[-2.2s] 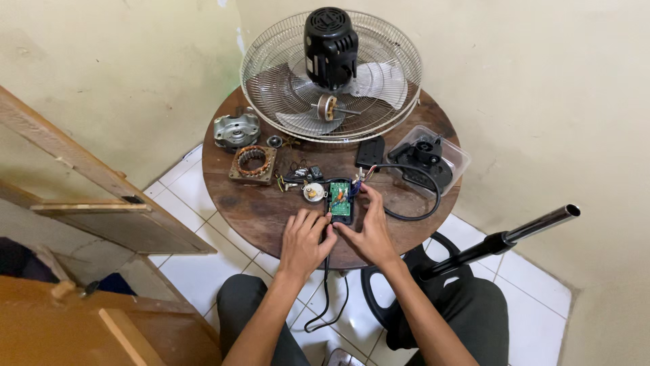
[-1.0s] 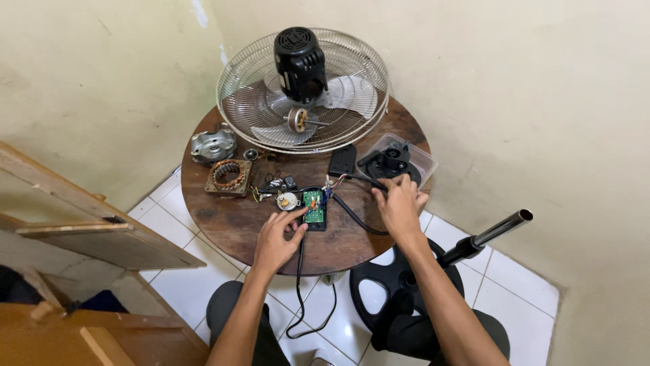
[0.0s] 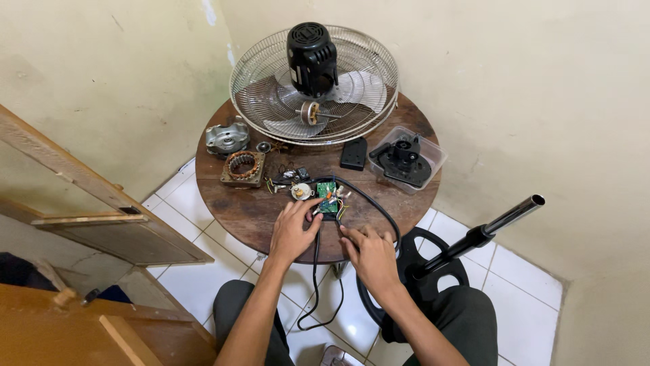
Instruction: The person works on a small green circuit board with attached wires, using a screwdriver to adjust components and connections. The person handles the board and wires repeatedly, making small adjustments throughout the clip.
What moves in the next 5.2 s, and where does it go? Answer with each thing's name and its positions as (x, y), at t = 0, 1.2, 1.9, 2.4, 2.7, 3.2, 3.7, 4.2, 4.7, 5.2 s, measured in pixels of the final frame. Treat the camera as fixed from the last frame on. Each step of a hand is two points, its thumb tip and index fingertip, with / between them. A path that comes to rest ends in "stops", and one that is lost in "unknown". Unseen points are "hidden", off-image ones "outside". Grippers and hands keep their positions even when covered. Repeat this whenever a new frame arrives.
thick black cable: (392, 222) (383, 219) (381, 249) (373, 253) (379, 251) (385, 248) (380, 253) (376, 255) (378, 254) (388, 249)
right hand: (344, 242)/(345, 229) (333, 221)/(339, 221) (340, 212)/(346, 215) (338, 211)/(345, 212) (342, 210)/(344, 211) (346, 209)/(347, 210) (339, 211)/(350, 212) (339, 211)/(348, 212) (339, 210)/(349, 213) (347, 205)/(345, 208)

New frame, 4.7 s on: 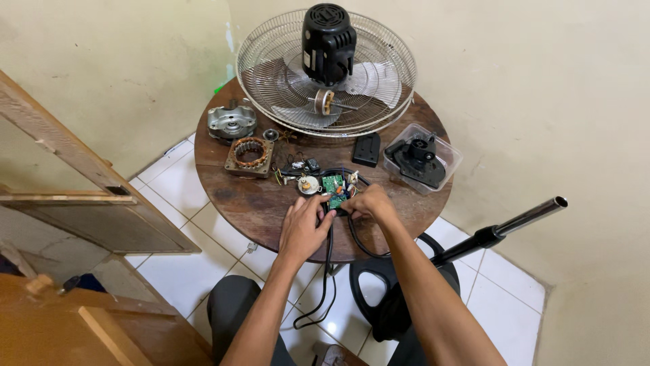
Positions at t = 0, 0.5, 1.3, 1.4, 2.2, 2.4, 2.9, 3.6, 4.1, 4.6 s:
thick black cable: (382, 255) (392, 250) (391, 253) (392, 252) (384, 257) (391, 256) (400, 241) (398, 245) (398, 248) (399, 238)

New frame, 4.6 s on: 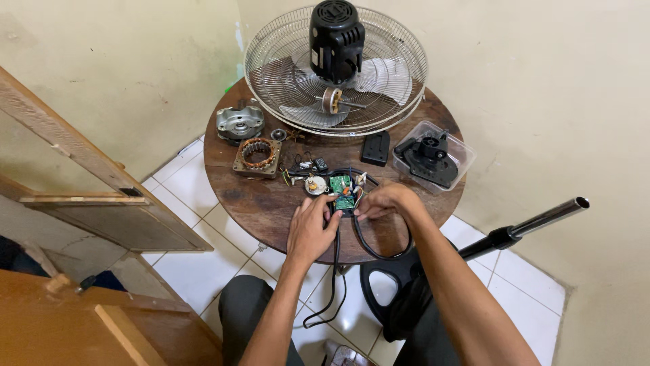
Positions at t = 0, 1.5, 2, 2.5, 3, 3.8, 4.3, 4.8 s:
green circuit board with wires: (342, 192) (358, 208) (357, 207) (357, 207) (355, 211) (352, 211) (356, 208) (353, 213)
black plastic switch housing: (343, 201) (361, 218) stops
thick black cable: (409, 236) (474, 249) stops
left hand: (340, 214)/(334, 198) (347, 200)/(350, 190) (339, 193)/(353, 188) (338, 194)/(350, 182) (341, 197)/(342, 171) (346, 194)/(345, 188) (336, 205)/(342, 192) (336, 227)/(339, 205)
right hand: (361, 211)/(362, 210) (346, 242)/(368, 180) (346, 239)/(364, 186) (346, 240)/(365, 185) (345, 242)/(357, 190) (344, 239)/(364, 184) (351, 238)/(367, 187) (355, 243)/(367, 189)

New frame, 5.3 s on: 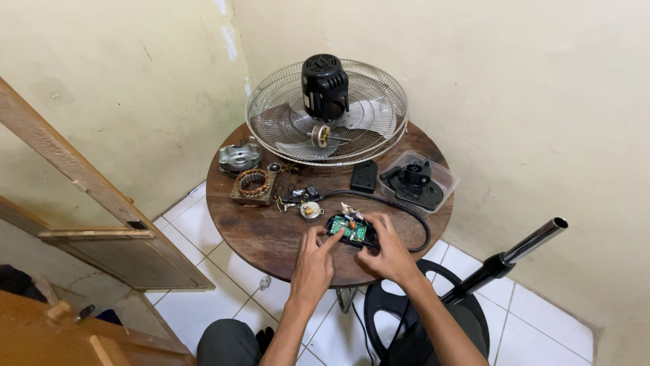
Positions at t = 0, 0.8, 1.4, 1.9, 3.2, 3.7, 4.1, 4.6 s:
left hand: (325, 256)/(342, 229) (292, 202)/(302, 180) (300, 191)/(303, 185) (291, 191)/(306, 180) (286, 187)/(290, 185) (288, 190)/(293, 189) stops
right hand: (363, 251)/(364, 216) (357, 252)/(373, 209) (355, 249)/(372, 207) (354, 247)/(371, 207) (353, 242)/(370, 208) stops

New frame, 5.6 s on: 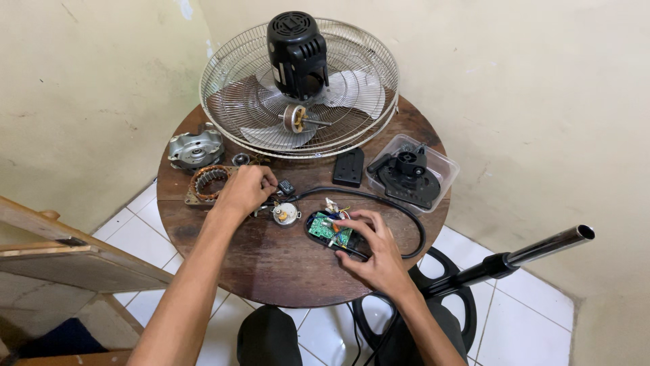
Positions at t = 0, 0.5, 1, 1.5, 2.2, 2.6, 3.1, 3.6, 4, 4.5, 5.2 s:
black plastic switch housing: (337, 235) (336, 234) (336, 239) (340, 241) (340, 242) (340, 243) (340, 243) (337, 239) (338, 238) (338, 248) (337, 250)
left hand: (270, 191)/(271, 182) (297, 190)/(298, 179) (309, 234)/(322, 217) (309, 239)/(320, 219) (314, 238)/(318, 218) (313, 238)/(317, 218) (309, 233)/(315, 219) (307, 230)/(314, 217) (305, 232)/(314, 220) (313, 245)/(320, 228) (311, 245)/(321, 229)
right hand: (339, 257)/(338, 224) (340, 259)/(327, 230) (338, 260)/(337, 226) (346, 257)/(364, 239) (346, 263)/(359, 241) (345, 262)/(357, 244) (350, 250)/(358, 236) (343, 247)/(352, 233) (345, 250)/(362, 237) (330, 243)/(338, 208) (326, 254)/(331, 218)

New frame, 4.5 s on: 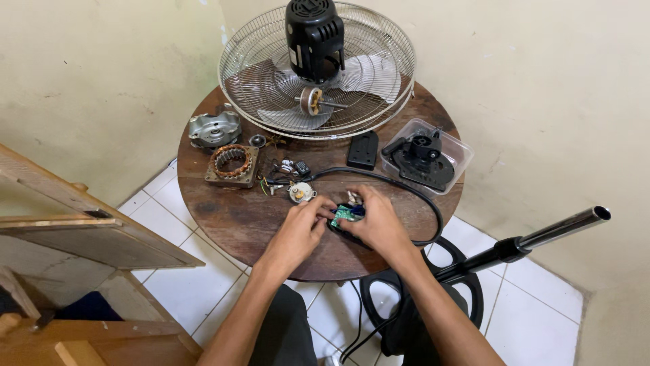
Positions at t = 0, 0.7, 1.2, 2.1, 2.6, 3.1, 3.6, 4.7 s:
right hand: (341, 220)/(349, 187) (336, 231)/(341, 196) (338, 229)/(339, 199) (382, 240)/(379, 232) (377, 231)/(376, 226) (370, 216)/(384, 235) (374, 212)/(378, 224) (375, 204)/(375, 219)

